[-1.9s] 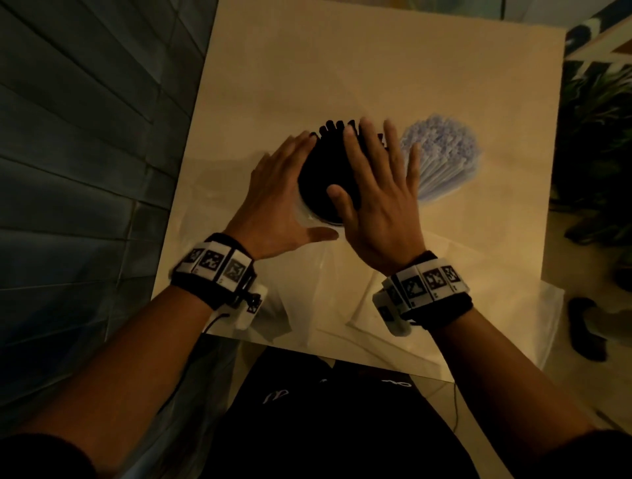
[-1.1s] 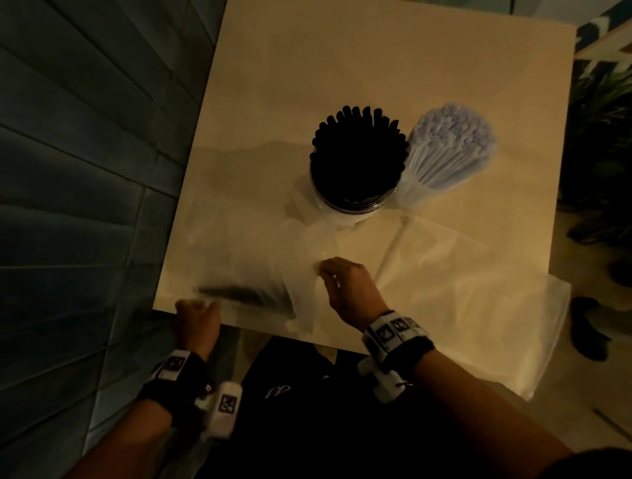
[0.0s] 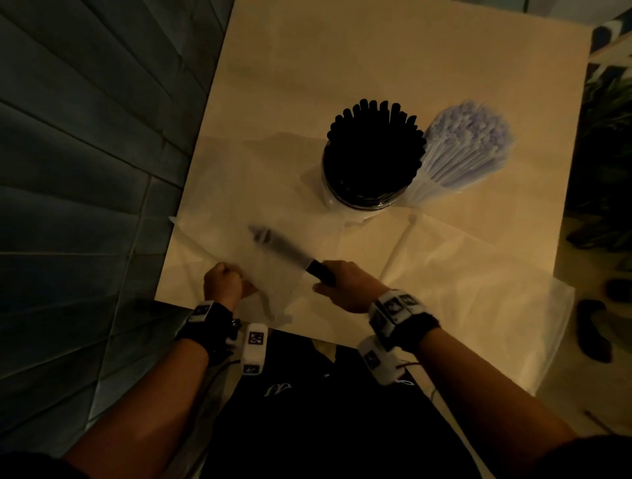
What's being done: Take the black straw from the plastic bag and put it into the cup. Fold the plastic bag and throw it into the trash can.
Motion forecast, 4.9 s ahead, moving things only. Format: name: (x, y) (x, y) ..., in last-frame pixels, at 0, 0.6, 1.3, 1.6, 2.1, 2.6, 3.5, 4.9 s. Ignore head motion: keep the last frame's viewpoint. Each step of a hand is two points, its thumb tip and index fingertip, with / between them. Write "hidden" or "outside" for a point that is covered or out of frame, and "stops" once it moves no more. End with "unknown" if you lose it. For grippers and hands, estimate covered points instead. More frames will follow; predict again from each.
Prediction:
small bunch of black straws: (299, 259) (374, 256) (516, 168) (518, 116) (428, 166) hidden hidden hidden
translucent plastic bag: (262, 242) (341, 249) (341, 249) (341, 249) (341, 249) (341, 249) (341, 249) (269, 288)
left hand: (234, 279)/(245, 271) (334, 222)/(318, 206) (432, 209)/(407, 135) (401, 212)/(380, 114) (389, 185)/(380, 115) (393, 184)/(380, 110) (281, 214)/(258, 176) (203, 220)/(195, 256)
right hand: (316, 285)/(317, 279) (375, 294)/(381, 294) (429, 167)/(436, 204) (431, 109)/(437, 150) (371, 153)/(403, 122) (385, 150)/(382, 122) (361, 212)/(360, 219) (370, 224)/(372, 229)

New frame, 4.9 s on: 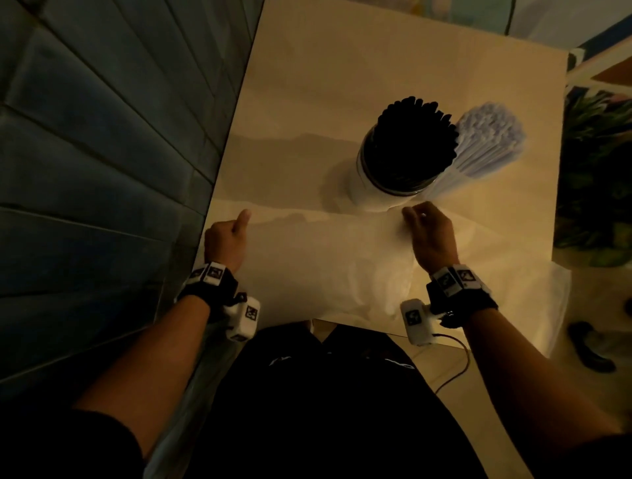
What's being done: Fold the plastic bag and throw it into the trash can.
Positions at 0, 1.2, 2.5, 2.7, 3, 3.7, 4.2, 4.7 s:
translucent plastic bag: (321, 267) (325, 287) (307, 262) (293, 237) (305, 228) (308, 242) stops
translucent plastic bag: (494, 286) (494, 286) (494, 286) (494, 286) (494, 286) (467, 279) (434, 283) (417, 265)
left hand: (245, 210)/(236, 244) (256, 317)/(254, 321) (208, 240)/(181, 223) (239, 275)/(231, 251) (245, 248)/(232, 231) (253, 259)/(235, 238) (360, 300)/(325, 258) (324, 249)/(337, 255)
right hand: (406, 210)/(405, 215) (401, 304)/(402, 285) (361, 216)/(354, 195) (348, 235)/(343, 221) (370, 202)/(367, 215) (465, 254)/(477, 222) (457, 259)/(445, 261) (460, 223)/(452, 205)

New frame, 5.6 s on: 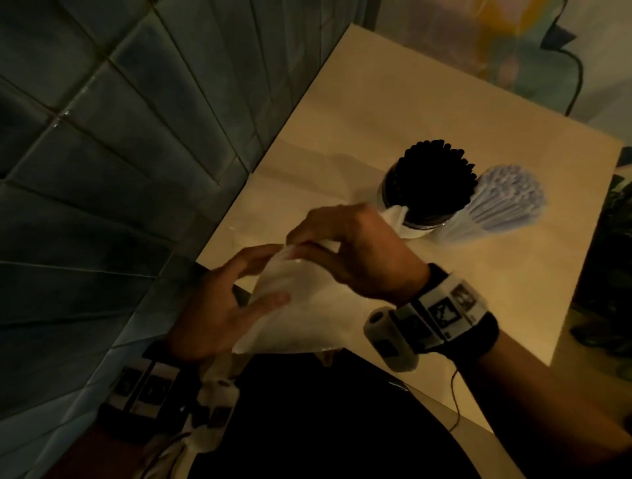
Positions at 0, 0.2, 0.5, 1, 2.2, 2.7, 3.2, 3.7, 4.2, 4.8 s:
translucent plastic bag: (272, 217) (272, 217) (272, 217) (272, 217) (272, 217) (272, 217) (272, 217) (272, 217) (240, 170) (373, 164)
translucent plastic bag: (311, 301) (289, 283) (300, 262) (306, 233) (315, 211) (290, 278) (287, 232) (268, 230) (268, 246) (318, 274)
left hand: (290, 294)/(284, 256) (261, 246)/(268, 252) (264, 249)/(220, 173) (287, 212)/(266, 231) (273, 273)/(267, 254) (238, 284)/(213, 239) (202, 210)/(190, 188) (258, 282)/(255, 288) (241, 229)/(256, 245) (280, 255)/(273, 265)
right hand: (292, 243)/(290, 241) (326, 239)/(328, 233) (344, 222)/(342, 226) (336, 246)/(337, 210) (377, 204)/(365, 225) (361, 291)/(358, 253) (358, 211)/(354, 220) (292, 209)/(302, 176) (284, 245)/(290, 237) (356, 249)/(343, 240)

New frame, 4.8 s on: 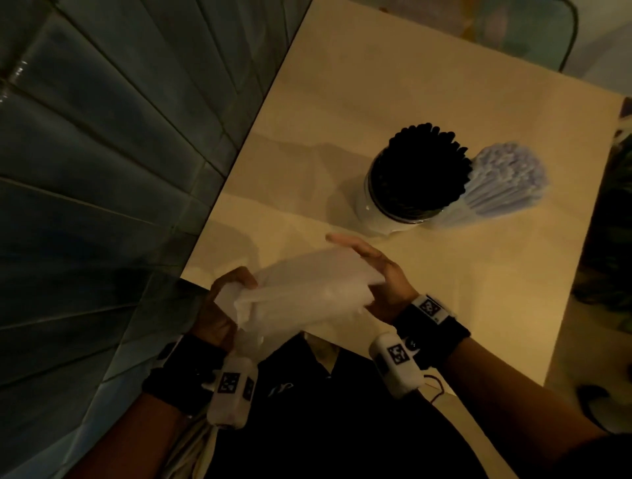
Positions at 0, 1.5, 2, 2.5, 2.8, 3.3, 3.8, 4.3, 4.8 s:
translucent plastic bag: (304, 291) outside (510, 330) (475, 311) (465, 306) (465, 306) hidden hidden hidden
translucent plastic bag: (304, 291) (484, 349) (471, 319) (467, 309) (465, 306) (465, 306) hidden hidden hidden
cup full of black straws: (413, 180) (413, 180) (413, 180) (413, 180) (413, 180) (413, 180) (413, 180) (411, 173) (343, 70)
clear cup of white wrapped straws: (497, 185) (497, 185) (497, 185) (497, 185) (497, 185) (497, 185) (497, 185) (489, 179) (444, 104)
left hand: (263, 271)/(256, 283) (492, 372)/(486, 335) unknown
right hand: (344, 257)/(328, 248) (473, 373)/(487, 335) unknown

